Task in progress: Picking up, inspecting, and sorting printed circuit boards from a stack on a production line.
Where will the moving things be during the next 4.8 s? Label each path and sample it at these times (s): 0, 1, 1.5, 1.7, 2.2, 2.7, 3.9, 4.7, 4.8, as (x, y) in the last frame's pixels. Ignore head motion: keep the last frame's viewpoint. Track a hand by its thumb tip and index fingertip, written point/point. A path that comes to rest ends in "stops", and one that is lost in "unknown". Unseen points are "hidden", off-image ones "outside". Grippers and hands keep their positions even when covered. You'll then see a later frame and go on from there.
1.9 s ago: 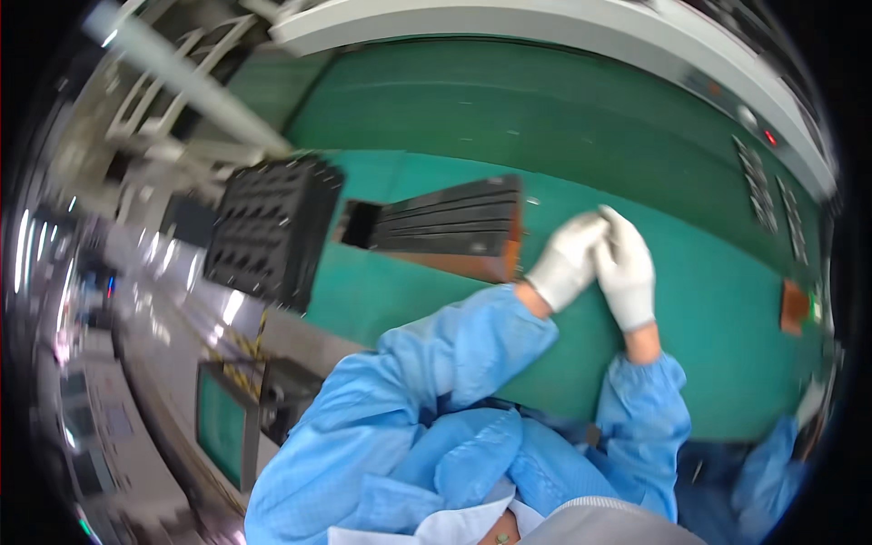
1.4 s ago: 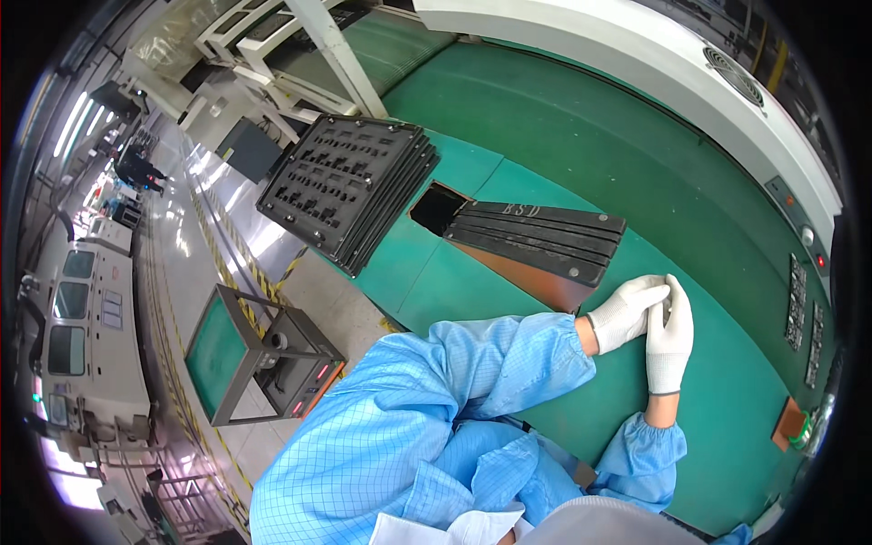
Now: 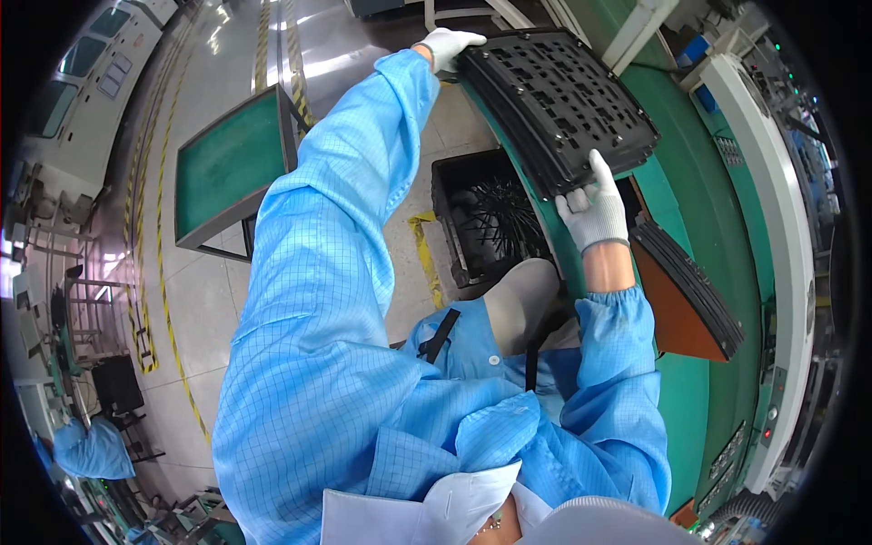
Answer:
stack of empty black carrier trays: (559, 106) (196, 116) (267, 80) (257, 73) outside stops
left hand: (495, 45)/(487, 55) (221, 126)/(214, 141) (231, 104)/(223, 127) (236, 81)/(225, 118) (425, 107)/(425, 97) (654, 187)/(658, 181) (657, 133)/(647, 125) (643, 56)/(629, 34) (642, 56)/(628, 34)
right hand: (599, 159)/(584, 169) (533, 92)/(523, 81) (621, 217)/(635, 192) unknown

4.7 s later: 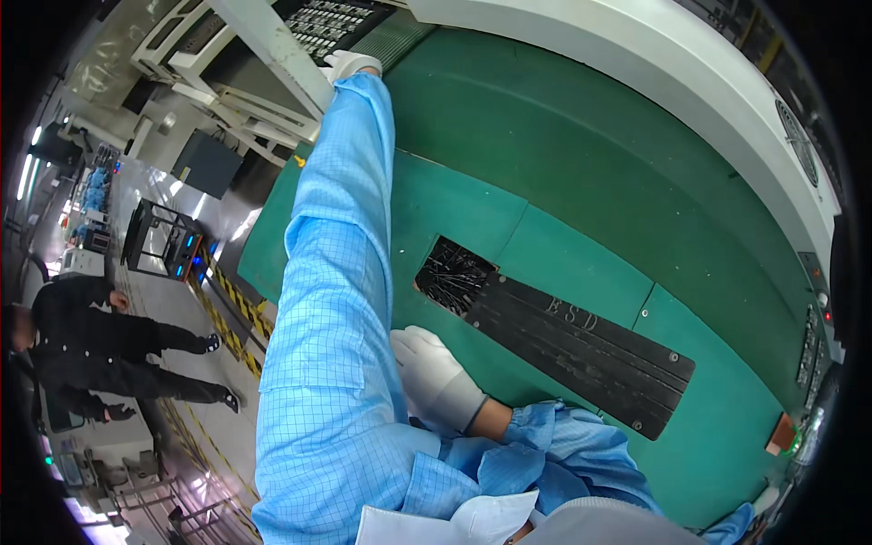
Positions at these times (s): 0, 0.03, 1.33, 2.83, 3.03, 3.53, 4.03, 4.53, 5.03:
black circuit board carrier tray: (327, 26) (327, 26) (346, 57) (309, 303) (299, 307) (320, 293) (336, 276) (341, 252) (349, 250)
printed circuit board panel: (324, 23) (324, 23) (345, 52) (304, 295) (294, 299) (315, 287) (330, 270) (338, 246) (343, 245)
left hand: (363, 58)/(337, 54) (363, 58)/(337, 54) (357, 77)/(355, 77) (283, 360)/(289, 346) (289, 352)/(295, 335) (300, 347)/(307, 334) (303, 332)/(309, 318) (323, 308)/(331, 294) (322, 310)/(332, 291)
right hand: (385, 385)/(387, 362) (386, 385)/(388, 362) (383, 378)/(389, 373) (406, 362)/(398, 342) (407, 361)/(398, 342) (391, 372)/(382, 353) (392, 370)/(383, 351) (387, 376)/(377, 355) (392, 370)/(384, 349)

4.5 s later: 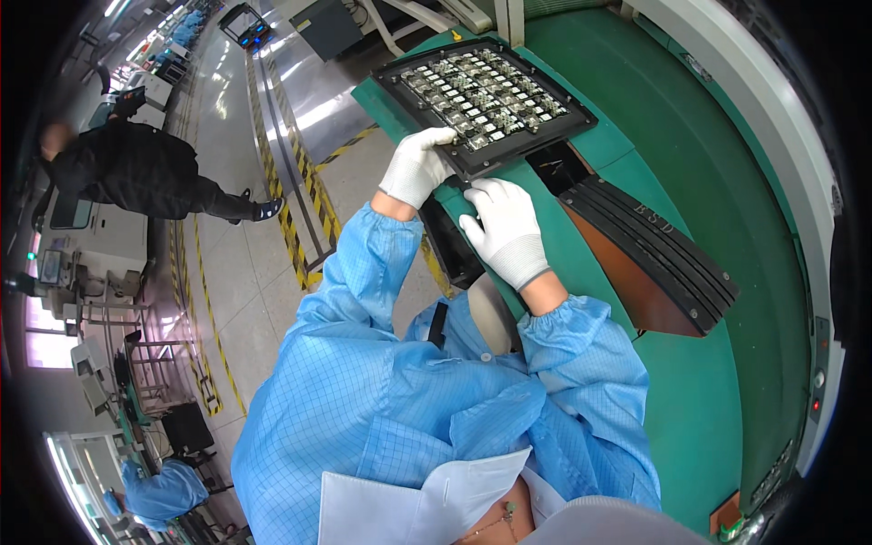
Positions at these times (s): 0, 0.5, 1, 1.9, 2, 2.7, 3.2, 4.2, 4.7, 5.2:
left hand: (444, 133)/(457, 127) (440, 136)/(453, 130) (440, 130)/(453, 124) (457, 186)/(449, 144) (454, 193)/(448, 153) (424, 137)/(421, 117) (394, 84)/(377, 71) (427, 60)/(424, 48) (479, 43)/(487, 35) (489, 41)/(485, 40)
right hand: (468, 217)/(471, 193) (473, 217)/(477, 194) (472, 218)/(477, 196) (471, 209)/(481, 209) stops

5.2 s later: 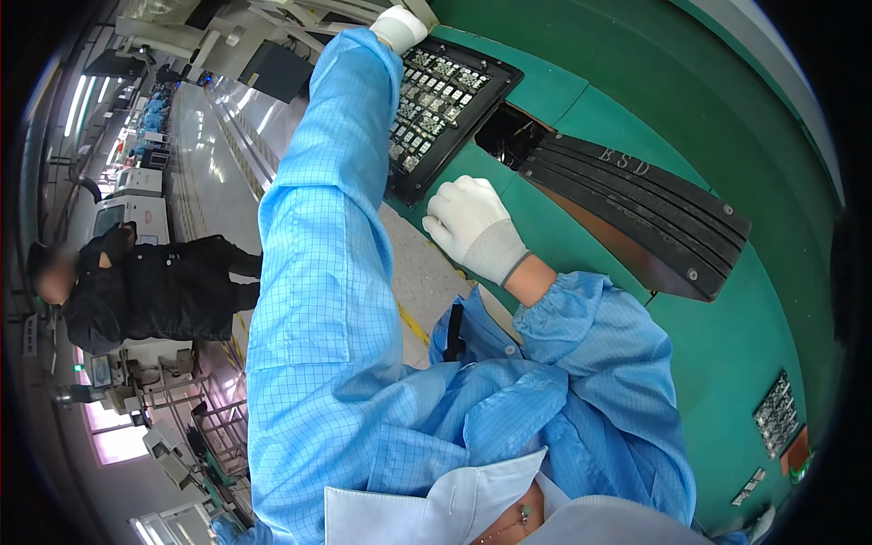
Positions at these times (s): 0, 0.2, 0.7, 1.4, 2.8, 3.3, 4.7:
left hand: (409, 33)/(406, 34) (427, 35)/(429, 31) (435, 51)/(451, 36) (446, 35)/(446, 36) (514, 89)/(476, 66) (517, 87)/(490, 72) (471, 153)/(465, 141)
right hand: (430, 219)/(445, 220) (435, 216)/(451, 218) (432, 218)/(450, 219) (431, 218)/(445, 217) (447, 216)/(454, 211) (450, 213)/(456, 212) (441, 205)/(448, 197)

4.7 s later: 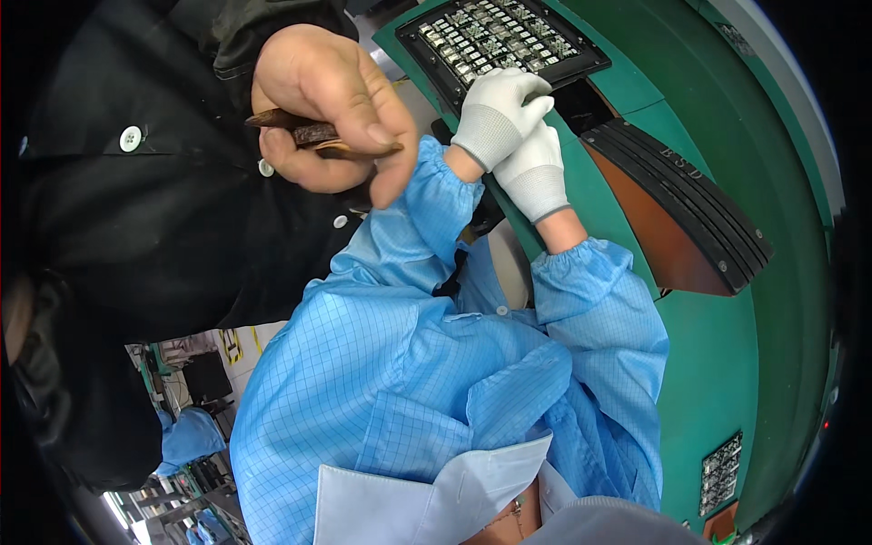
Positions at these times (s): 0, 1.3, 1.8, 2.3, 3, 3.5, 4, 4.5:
left hand: (547, 103)/(544, 91) (568, 159)/(567, 123) (561, 191)/(560, 174) (453, 164)/(448, 152) (454, 134)/(448, 128) (503, 157)/(504, 147) (510, 169)/(508, 163) (521, 173)/(521, 165)
right hand: (496, 139)/(503, 135) (531, 209)/(539, 206) (528, 243)/(536, 241) (517, 221)/(528, 226) (516, 226)/(528, 233) (521, 227)/(532, 232) (526, 237)/(537, 242) (537, 239)/(546, 246)

